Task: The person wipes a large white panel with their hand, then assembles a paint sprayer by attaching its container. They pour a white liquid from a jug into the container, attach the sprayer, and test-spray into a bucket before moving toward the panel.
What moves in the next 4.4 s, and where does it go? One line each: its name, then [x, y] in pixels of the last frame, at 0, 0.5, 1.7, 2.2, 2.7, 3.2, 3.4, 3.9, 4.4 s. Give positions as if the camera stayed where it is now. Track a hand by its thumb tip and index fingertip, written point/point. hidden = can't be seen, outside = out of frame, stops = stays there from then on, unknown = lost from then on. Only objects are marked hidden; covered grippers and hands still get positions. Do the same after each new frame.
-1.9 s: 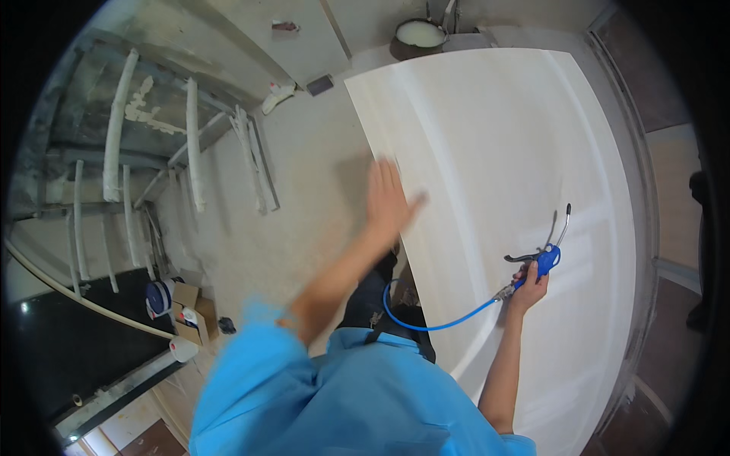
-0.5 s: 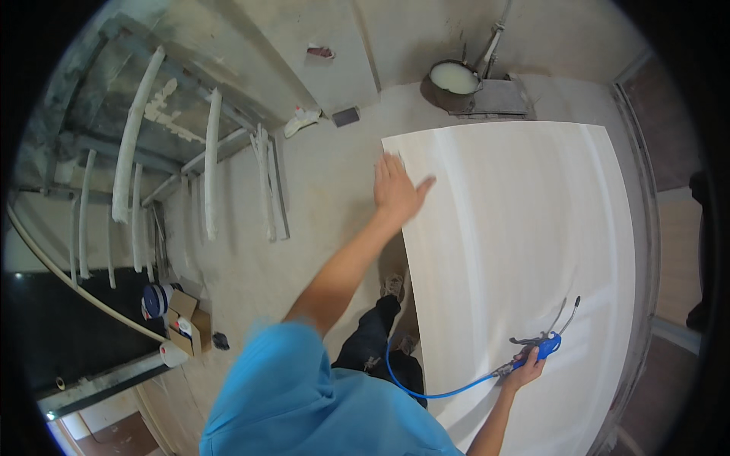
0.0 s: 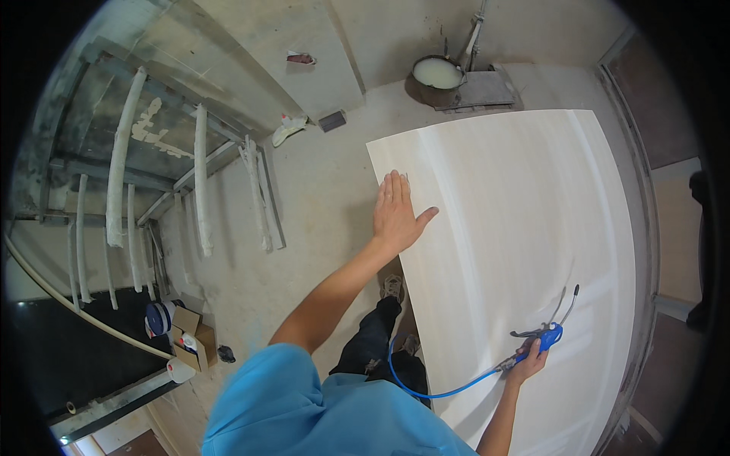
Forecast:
blue air blow gun with hose: [549, 335] [547, 332] [525, 428] [522, 432] [520, 430] [520, 430] [494, 440] [505, 421] [498, 403]
left hand: [433, 203]/[400, 171] [443, 258]/[414, 221] [443, 343]/[427, 309] [441, 392]/[440, 357] [434, 402]/[441, 367] [432, 391]/[446, 358] [448, 347]/[444, 312] [428, 233]/[405, 206] [414, 146]/[377, 124]
right hand: [540, 339]/[534, 340] [536, 335]/[531, 335] [526, 434]/[518, 419] [522, 437]/[515, 423] [520, 436]/[511, 421] [523, 434]/[506, 427] [496, 442]/[483, 448] [510, 425]/[493, 429] [501, 407]/[481, 413]

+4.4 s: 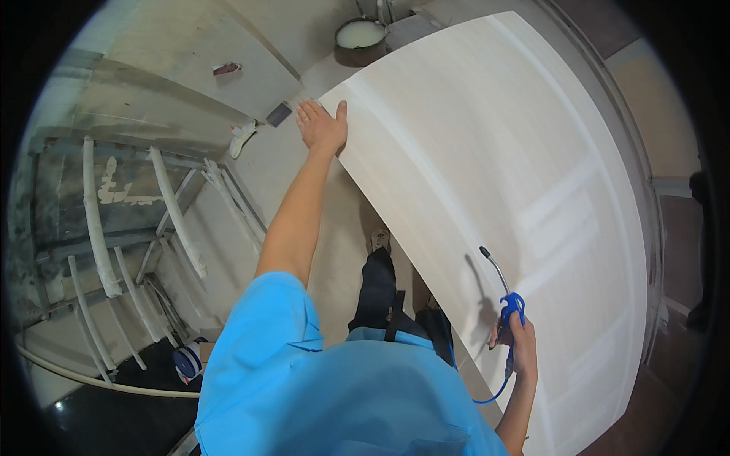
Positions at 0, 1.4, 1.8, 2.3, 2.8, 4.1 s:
blue air blow gun with hose: [512, 308] [516, 311] [517, 319] [522, 324] [504, 290] [506, 364]
left hand: [347, 105]/[309, 100] [354, 105]/[312, 102] [418, 197]/[379, 172] [445, 287]/[439, 248] [375, 105]/[349, 82] [374, 140]/[372, 110]
right hand: [516, 310]/[501, 324] [520, 312]/[505, 325] [522, 320]/[507, 331] [527, 325]/[513, 335] [508, 290]/[494, 308] [511, 365]/[494, 375]

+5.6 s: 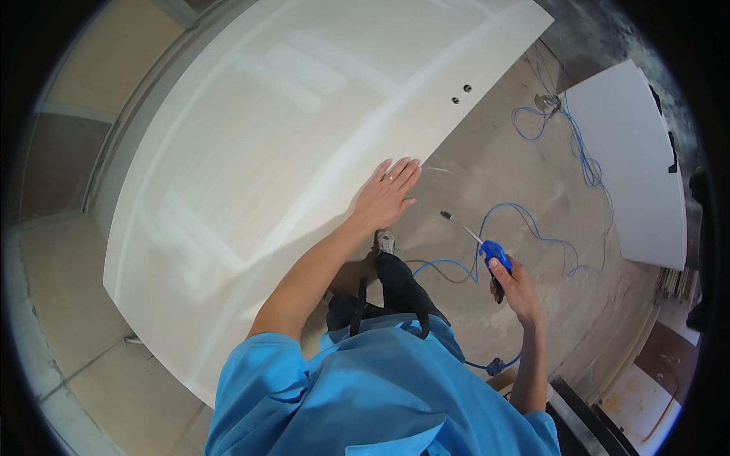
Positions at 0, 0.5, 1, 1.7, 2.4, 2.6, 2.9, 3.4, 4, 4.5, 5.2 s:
blue air blow gun with hose: [494, 255] [461, 254] [465, 255] [532, 109] [487, 18] [477, 3] [366, 10] [363, 71] [187, 162] [283, 205] [399, 206]
left hand: [415, 199]/[420, 167] [349, 282]/[351, 251] [375, 240]/[382, 207] [463, 70]/[462, 53] [359, 35]/[338, 27] [364, 33]/[343, 25] [360, 24]/[341, 20] [300, 213]/[274, 210] [226, 356]/[215, 365] [228, 348]/[218, 363] [267, 317]/[240, 325]
right hand: [494, 257]/[492, 271] [468, 260]/[465, 272] [473, 261]/[477, 272] [550, 88]/[546, 105] outside/[489, 6] outside outside [368, 56]/[386, 61] [169, 175]/[183, 181] [263, 246]/[282, 230] [378, 240]/[400, 240]

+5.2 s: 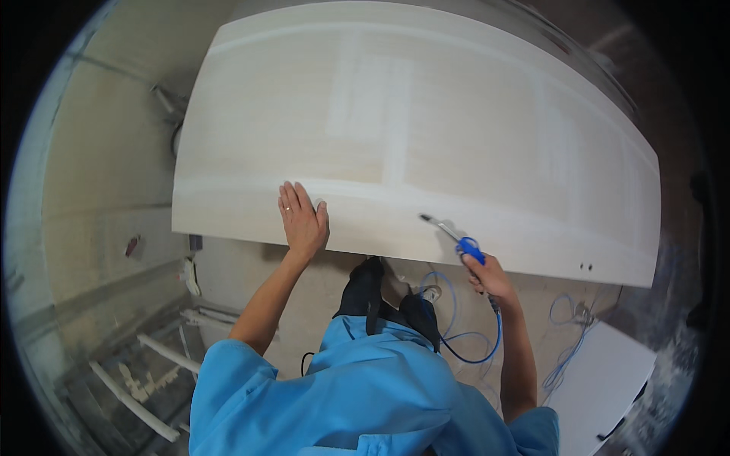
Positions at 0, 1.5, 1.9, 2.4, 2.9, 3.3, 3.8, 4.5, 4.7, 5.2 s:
blue air blow gun with hose: [470, 251] [523, 343] [521, 354] [519, 365] [560, 372] [560, 372] [560, 372] [560, 372] hidden hidden
metal paint spray gun with cup and hose: [582, 315] [582, 315] [582, 315] [582, 315] [582, 315] [582, 315] [582, 308] [612, 334] [635, 342] [661, 331]
left hand: [325, 205]/[298, 184] [549, 384]/[545, 387] [564, 373]/[549, 381] [571, 291]/[563, 288] [583, 308]/[577, 309] [561, 332]/[554, 335] [553, 350]/[547, 352] [583, 345]/[586, 325] [611, 345]/[619, 319] [637, 332]/[647, 299]
right hand: [466, 256]/[474, 271] [541, 411]/[532, 398] [560, 411]/[558, 406] [542, 398]/[539, 397] [572, 378]/[571, 379] [564, 320]/[566, 322] [574, 314]/[571, 318] [607, 342]/[607, 342] [639, 356]/[640, 345] [663, 348]/[665, 334]

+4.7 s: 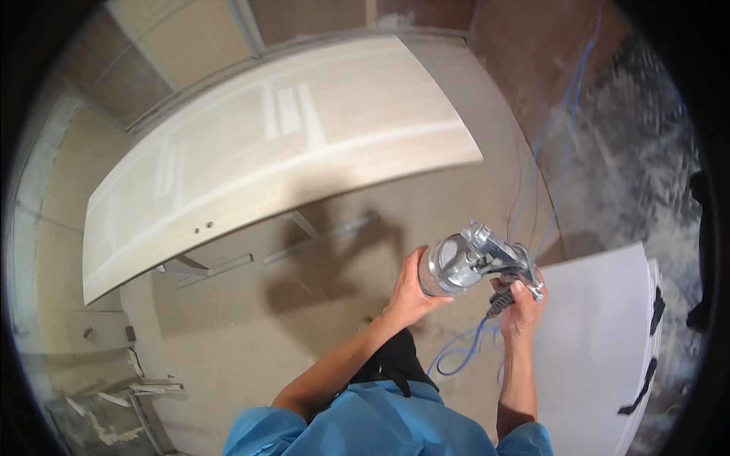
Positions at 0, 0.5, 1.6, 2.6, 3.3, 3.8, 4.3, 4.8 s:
metal paint spray gun with cup and hose: [470, 258] [396, 155] hidden [86, 133] [44, 237] [54, 319] [79, 377] [122, 446]
left hand: [449, 299]/[422, 245] [378, 230]/[341, 158] [110, 361]/[124, 365] [86, 313]/[91, 314] [46, 264]/[53, 246] [59, 325]/[60, 309] [86, 383]/[82, 366] [135, 452]/[125, 441]
right hand: [513, 281]/[514, 256] [396, 176]/[390, 140] unknown

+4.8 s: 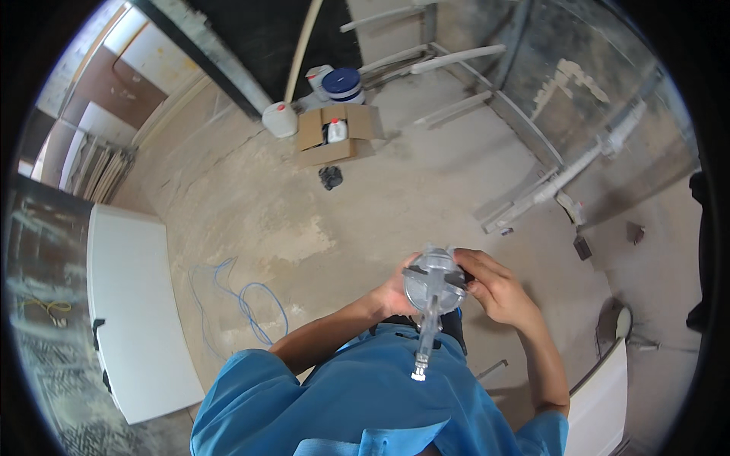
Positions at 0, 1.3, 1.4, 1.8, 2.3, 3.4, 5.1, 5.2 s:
metal paint spray gun with cup and hose: [433, 287] [231, 165] [221, 165] [201, 158] [210, 123] [270, 147] [285, 149] [285, 149]
left hand: [425, 251]/[453, 269] [244, 157]/[262, 153] [235, 157]/[250, 153] [200, 149]/[213, 145] [216, 123]/[225, 121] [179, 181]/[181, 189] [278, 148]/[278, 148] [278, 148]/[278, 147]
right hand: [464, 289]/[453, 254] [243, 144]/[223, 132] [231, 145]/[215, 135] [195, 129]/[193, 123] [202, 124]/[218, 107] [264, 150]/[276, 144] [285, 160]/[291, 151] [285, 160]/[291, 151]

